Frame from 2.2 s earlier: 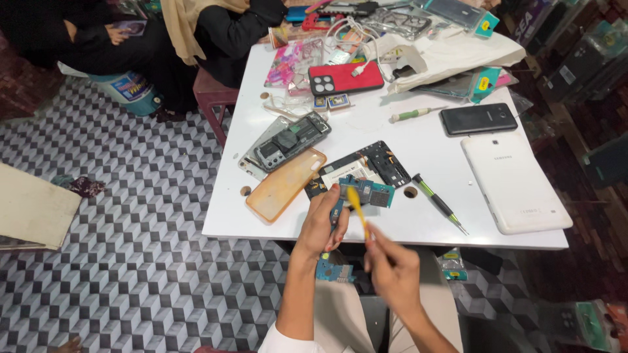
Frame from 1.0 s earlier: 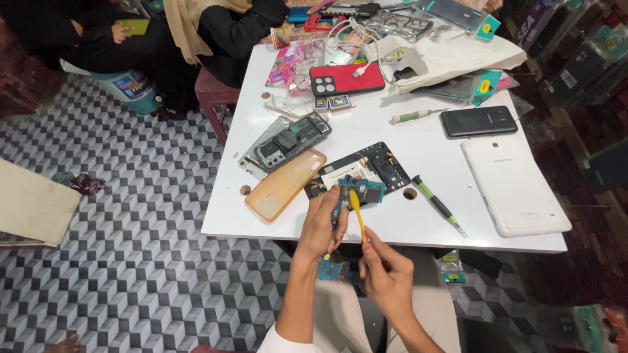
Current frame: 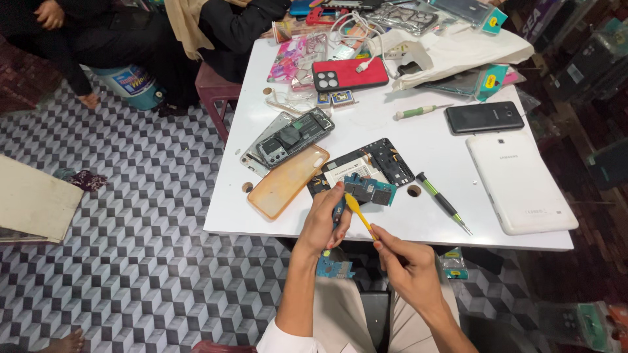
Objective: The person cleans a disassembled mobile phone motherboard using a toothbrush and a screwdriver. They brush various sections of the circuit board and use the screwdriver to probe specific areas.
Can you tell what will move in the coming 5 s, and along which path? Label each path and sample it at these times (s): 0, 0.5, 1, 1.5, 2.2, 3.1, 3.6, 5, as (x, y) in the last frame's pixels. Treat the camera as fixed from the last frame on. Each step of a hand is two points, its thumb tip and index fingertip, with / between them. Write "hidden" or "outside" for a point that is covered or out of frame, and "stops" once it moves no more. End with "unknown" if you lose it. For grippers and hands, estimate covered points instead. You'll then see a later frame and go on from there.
left hand: (338, 181)/(356, 211) (340, 183)/(355, 208) (338, 186)/(366, 201) (338, 186)/(362, 210) (338, 185)/(360, 208) (340, 183)/(357, 210) (339, 185)/(363, 207) (338, 181)/(364, 208)

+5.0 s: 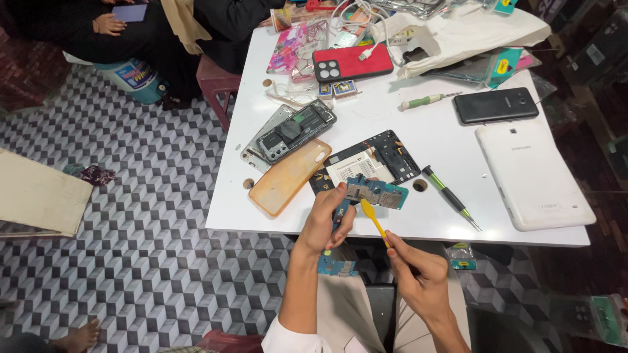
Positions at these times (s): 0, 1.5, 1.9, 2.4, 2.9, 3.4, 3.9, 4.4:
blue-green circuit board: (370, 192) (380, 200) (382, 202) (380, 200) (376, 195) (377, 196) (376, 193) (380, 197)
yellow toothbrush with purple grip: (385, 237) (401, 237) (401, 237) (402, 234) (404, 233) (394, 232) stops
left hand: (340, 177)/(368, 205) (352, 187)/(369, 218) (355, 188)/(371, 223) (354, 187)/(355, 222) (351, 185)/(366, 210) (350, 185)/(357, 213) (347, 184)/(368, 208) (354, 184)/(364, 220)
right hand: (391, 252)/(388, 232) (429, 261)/(405, 230) (430, 260)/(407, 231) (429, 258)/(411, 230) (418, 248)/(407, 226) (409, 251)/(403, 228) (407, 244)/(399, 223) (408, 245)/(397, 225)

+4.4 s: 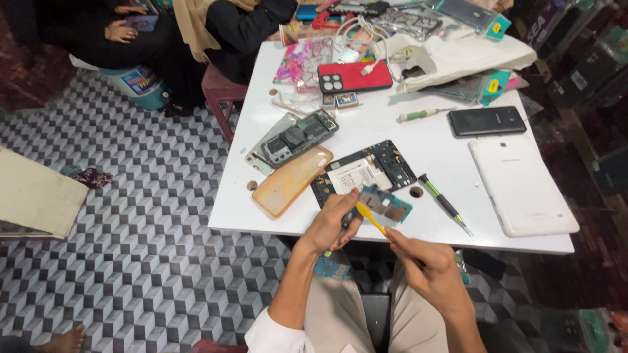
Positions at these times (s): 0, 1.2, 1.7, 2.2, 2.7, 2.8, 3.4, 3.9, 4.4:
blue-green circuit board: (377, 202) (368, 194) (362, 195) (367, 195) (375, 197) (376, 197) (376, 200) stops
yellow toothbrush with purple grip: (386, 233) (378, 233) (418, 240) (424, 189) (431, 189) (432, 190) (425, 187) (422, 188) (432, 186)
left hand: (352, 189)/(360, 224) (343, 182)/(355, 217) (331, 180)/(355, 211) (337, 186)/(360, 209) (346, 196)/(370, 197) (350, 195)/(371, 196) (353, 200)/(368, 180) (358, 200)/(376, 193) (355, 195)/(370, 187)
right hand: (402, 250)/(391, 229) (381, 247)/(379, 230) (417, 256)/(416, 238) (397, 212)/(417, 191) (403, 211)/(413, 197) (404, 212)/(414, 199) (404, 209)/(411, 199) (410, 209)/(409, 203) (413, 203)/(414, 196)

